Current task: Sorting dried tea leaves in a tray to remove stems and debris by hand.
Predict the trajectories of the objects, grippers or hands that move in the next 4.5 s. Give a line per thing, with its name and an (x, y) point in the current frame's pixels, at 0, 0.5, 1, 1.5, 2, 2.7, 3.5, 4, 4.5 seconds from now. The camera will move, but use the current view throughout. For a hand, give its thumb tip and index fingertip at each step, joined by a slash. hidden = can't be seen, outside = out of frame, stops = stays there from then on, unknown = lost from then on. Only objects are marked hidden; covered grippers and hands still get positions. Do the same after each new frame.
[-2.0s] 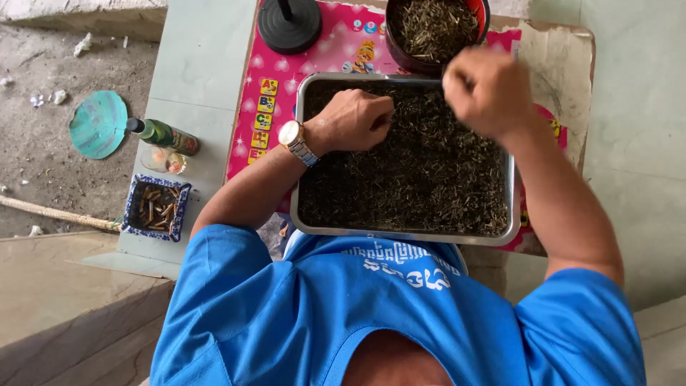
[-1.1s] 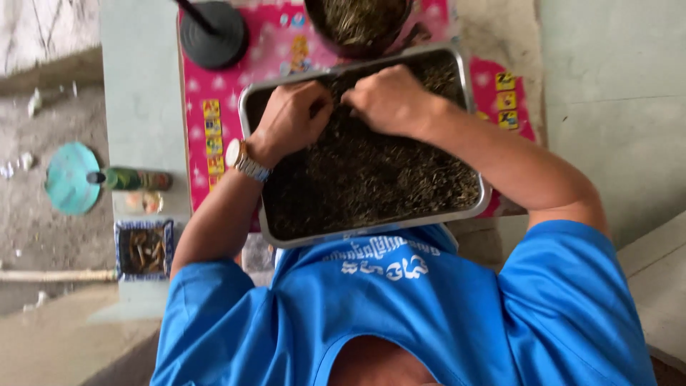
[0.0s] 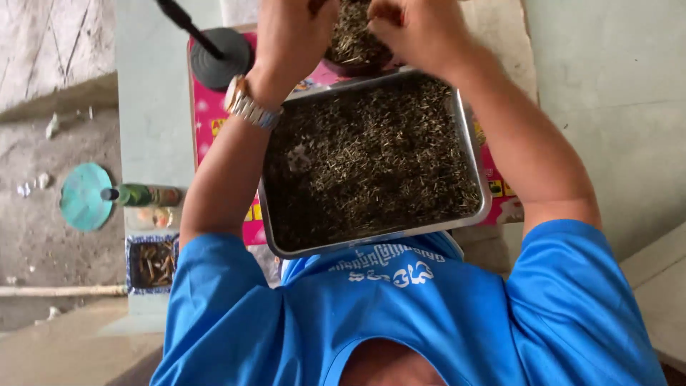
left hand: outside/(316, 12) (327, 173)/(310, 135) (343, 135)/(348, 117) (345, 137)/(345, 128) (351, 142)/(344, 129) (348, 136)/(344, 118) (344, 143)/(342, 137) (342, 141)/(338, 140) (340, 137)/(336, 138)
right hand: (371, 24)/(375, 21) (398, 155)/(403, 122) (377, 124)/(365, 106) (371, 131)/(371, 125) (368, 127)/(364, 129) unknown

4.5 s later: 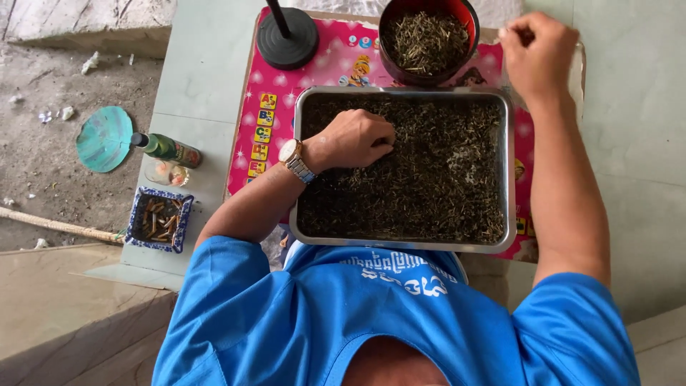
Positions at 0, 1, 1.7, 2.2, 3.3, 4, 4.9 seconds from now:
left hand: (388, 145)/(384, 145) (382, 148)/(376, 147) (396, 168)/(401, 141) (399, 148)/(396, 145) (402, 127)/(387, 135) (385, 152)/(392, 135) (393, 147)/(388, 146)
right hand: (501, 38)/(497, 42) (455, 25)/(454, 34) (406, 172)/(411, 136) (408, 161)/(411, 148) (411, 154)/(416, 154) (411, 150)/(410, 146) (427, 112)/(426, 100)

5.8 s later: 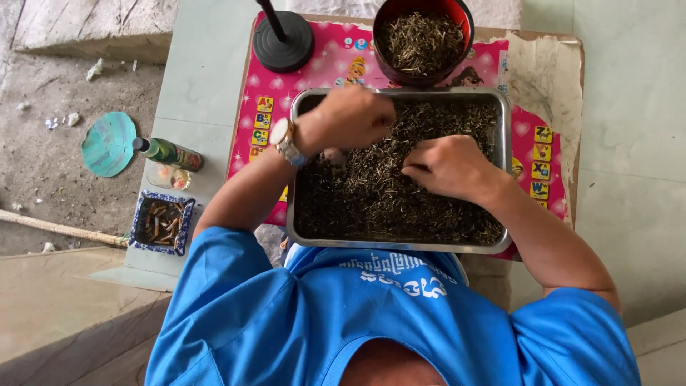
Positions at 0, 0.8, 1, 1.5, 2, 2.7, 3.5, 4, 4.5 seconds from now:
left hand: (388, 119)/(385, 122) (387, 150)/(375, 151) (387, 162)/(383, 159) (384, 146)/(375, 148) (421, 30)/(424, 46) (382, 154)/(379, 154) (378, 167)/(383, 157) (381, 145)/(379, 138) (386, 163)/(384, 157)
right hand: (404, 169)/(408, 166) (407, 169)/(412, 166) (417, 152)/(417, 155) (414, 91)/(411, 73) (403, 176)/(404, 160) (402, 172)/(407, 163) (409, 155)/(413, 159) (418, 83)/(420, 60) (404, 169)/(410, 160)

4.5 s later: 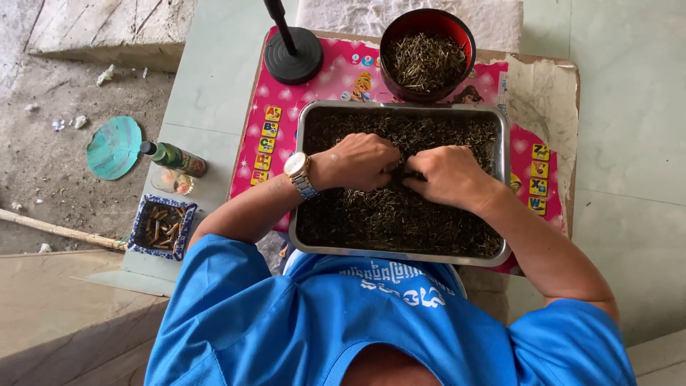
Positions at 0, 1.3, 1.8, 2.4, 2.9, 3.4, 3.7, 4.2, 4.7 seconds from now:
left hand: (389, 173)/(388, 167) (385, 163)/(378, 156) (379, 164)/(369, 152) (313, 70)/(316, 84) (322, 71)/(325, 80) unknown
right hand: (406, 180)/(413, 172) (422, 116)/(426, 117) (421, 171)/(419, 150) (412, 179)/(414, 165) (411, 181)/(411, 165) (415, 169)/(418, 168) (438, 148)/(436, 141) (424, 176)/(437, 164) (429, 151)/(429, 145)

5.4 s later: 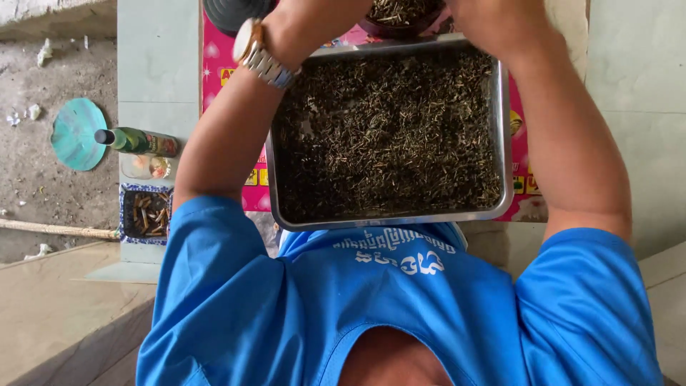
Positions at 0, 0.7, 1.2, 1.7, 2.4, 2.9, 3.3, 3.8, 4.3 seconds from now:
left hand: outside/(367, 5) (358, 133)/(376, 93) (355, 185)/(361, 189) (369, 93)/(354, 83) (368, 111)/(361, 113) (351, 108)/(336, 122) outside (370, 118)/(369, 110) (370, 108)/(366, 102)
right hand: (440, 13)/(451, 20) (395, 125)/(395, 105) (392, 197)/(391, 188) (385, 95)/(383, 75) (400, 98)/(404, 95) outside (384, 138)/(383, 107) (390, 105)/(395, 100) (384, 112)/(388, 96)

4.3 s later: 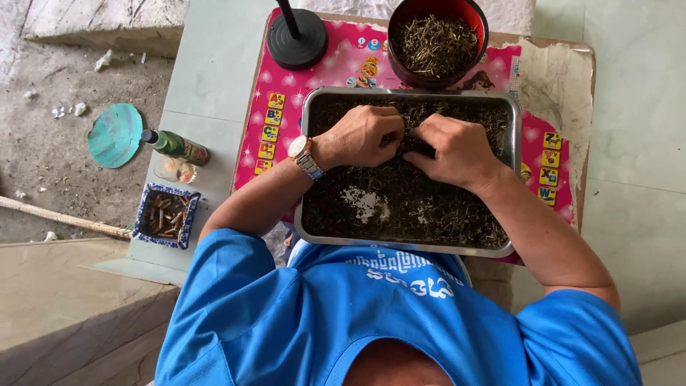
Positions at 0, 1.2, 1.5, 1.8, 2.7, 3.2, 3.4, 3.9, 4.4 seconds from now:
left hand: (397, 145)/(394, 139) (398, 144)/(401, 132) (396, 145)/(396, 131) (396, 148)/(393, 142) (443, 38)/(443, 34) (409, 122)/(395, 119) (404, 151)/(401, 134) (396, 151)/(391, 145) (396, 147)/(389, 139)
right hand: (409, 150)/(415, 137) (440, 81)/(446, 98) (451, 45)/(465, 3) (417, 167)/(420, 155) (421, 152)/(415, 148) (421, 138)/(422, 130) (423, 140)/(421, 139) (458, 42)/(449, 36) (415, 159)/(424, 149)

